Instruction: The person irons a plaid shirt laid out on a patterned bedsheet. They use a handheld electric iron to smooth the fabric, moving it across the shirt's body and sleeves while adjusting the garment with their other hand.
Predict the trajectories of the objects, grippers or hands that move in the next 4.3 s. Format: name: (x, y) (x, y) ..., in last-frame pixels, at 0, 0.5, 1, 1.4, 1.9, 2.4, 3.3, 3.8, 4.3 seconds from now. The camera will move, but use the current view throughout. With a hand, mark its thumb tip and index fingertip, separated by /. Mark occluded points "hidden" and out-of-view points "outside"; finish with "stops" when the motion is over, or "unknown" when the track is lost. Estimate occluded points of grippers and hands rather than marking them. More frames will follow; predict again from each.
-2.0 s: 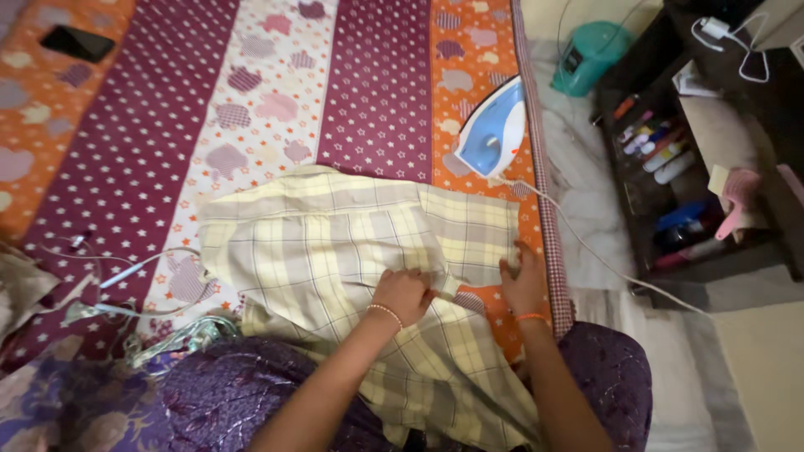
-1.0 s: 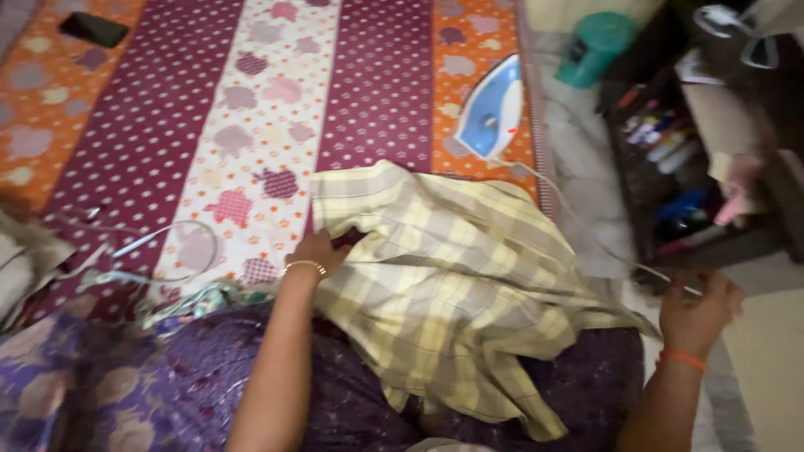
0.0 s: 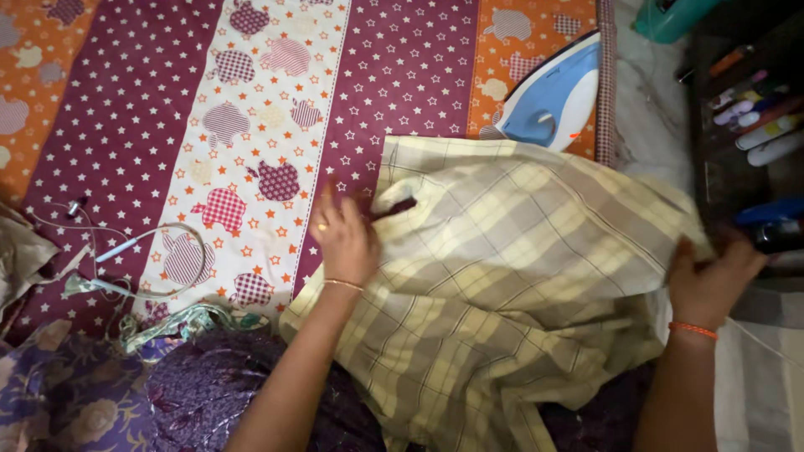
yellow and grey plaid shirt: (502, 270) (496, 285) (505, 293) (504, 299) (501, 294) (499, 300) (487, 311) (484, 319) (487, 333)
blue and white electric iron: (555, 103) (555, 103) (555, 103) (555, 103) (555, 103) (526, 103) (447, 203) (451, 178) (457, 234)
left hand: (370, 221)/(359, 202) (405, 256)/(392, 235) (448, 321)/(435, 320) (438, 286)/(439, 277) (407, 246)/(408, 236) (398, 252)/(399, 239) (382, 257)/(373, 237) (378, 253)/(370, 236) (376, 250)/(362, 234)
right hand: (685, 241)/(712, 234) (547, 302)/(545, 273) (547, 319)/(536, 296) (532, 307)/(529, 301) (574, 188)/(612, 153) (526, 134)/(535, 89) (440, 229)/(419, 196) (435, 203)/(427, 166) (444, 258)/(431, 224)

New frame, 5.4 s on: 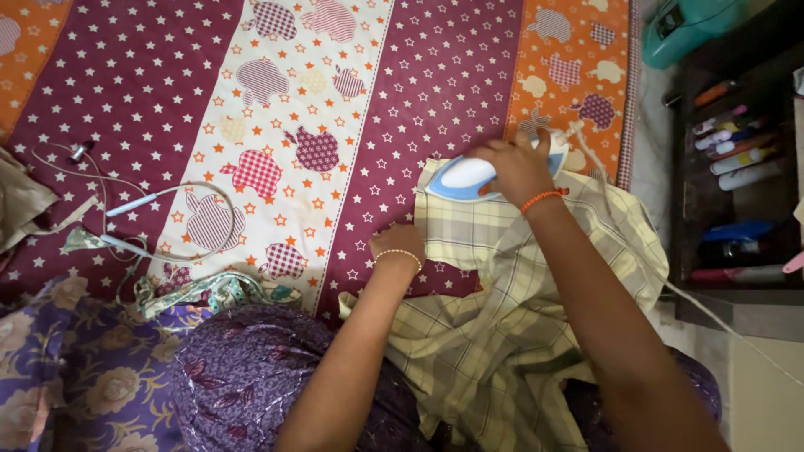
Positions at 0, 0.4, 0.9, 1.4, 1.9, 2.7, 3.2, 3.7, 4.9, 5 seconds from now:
yellow and grey plaid shirt: (509, 308) (509, 307) (514, 320) (513, 324) (506, 315) (516, 294) (519, 291) (514, 304) (494, 297) (494, 296)
blue and white electric iron: (490, 173) (490, 175) (496, 247) (483, 246) (480, 205) (536, 72) (567, 94) (574, 93) stops
left hand: (414, 243)/(408, 243) (411, 244)/(407, 243) (415, 227)/(406, 225) (413, 189)/(401, 195) (424, 246)/(417, 245) (435, 235)/(412, 216) (434, 217)/(416, 196) (439, 227)/(423, 205) (389, 229)/(377, 198) (417, 244)/(413, 213)
right hand: (482, 196)/(469, 156) (480, 197)/(472, 157) (489, 266)/(470, 229) (468, 258)/(461, 223) (460, 208)/(465, 175) (529, 94)/(564, 58) (553, 125)/(599, 99) (557, 197)/(585, 164) (610, 263)/(613, 254) (605, 264)/(608, 254)

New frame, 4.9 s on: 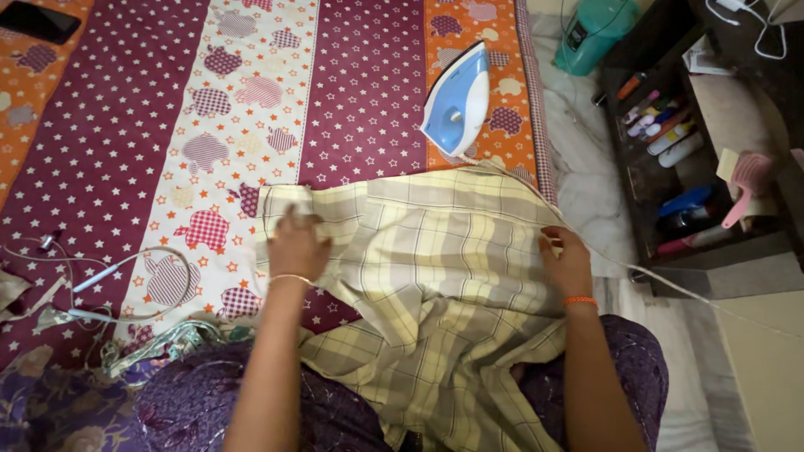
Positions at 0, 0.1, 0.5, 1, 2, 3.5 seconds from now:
yellow and grey plaid shirt: (440, 289) (441, 289) (444, 287) (445, 284) (442, 281) (436, 268)
left hand: (330, 243)/(317, 219) (358, 252)/(352, 227) (396, 277)/(395, 251) (380, 246)/(377, 234) (299, 219)/(251, 196) (365, 287)/(321, 250)
right hand: (542, 238)/(545, 230) (538, 240)/(541, 231) (530, 247)/(533, 238) (556, 232)/(569, 226) (557, 208)/(570, 210) (549, 281)/(565, 268)

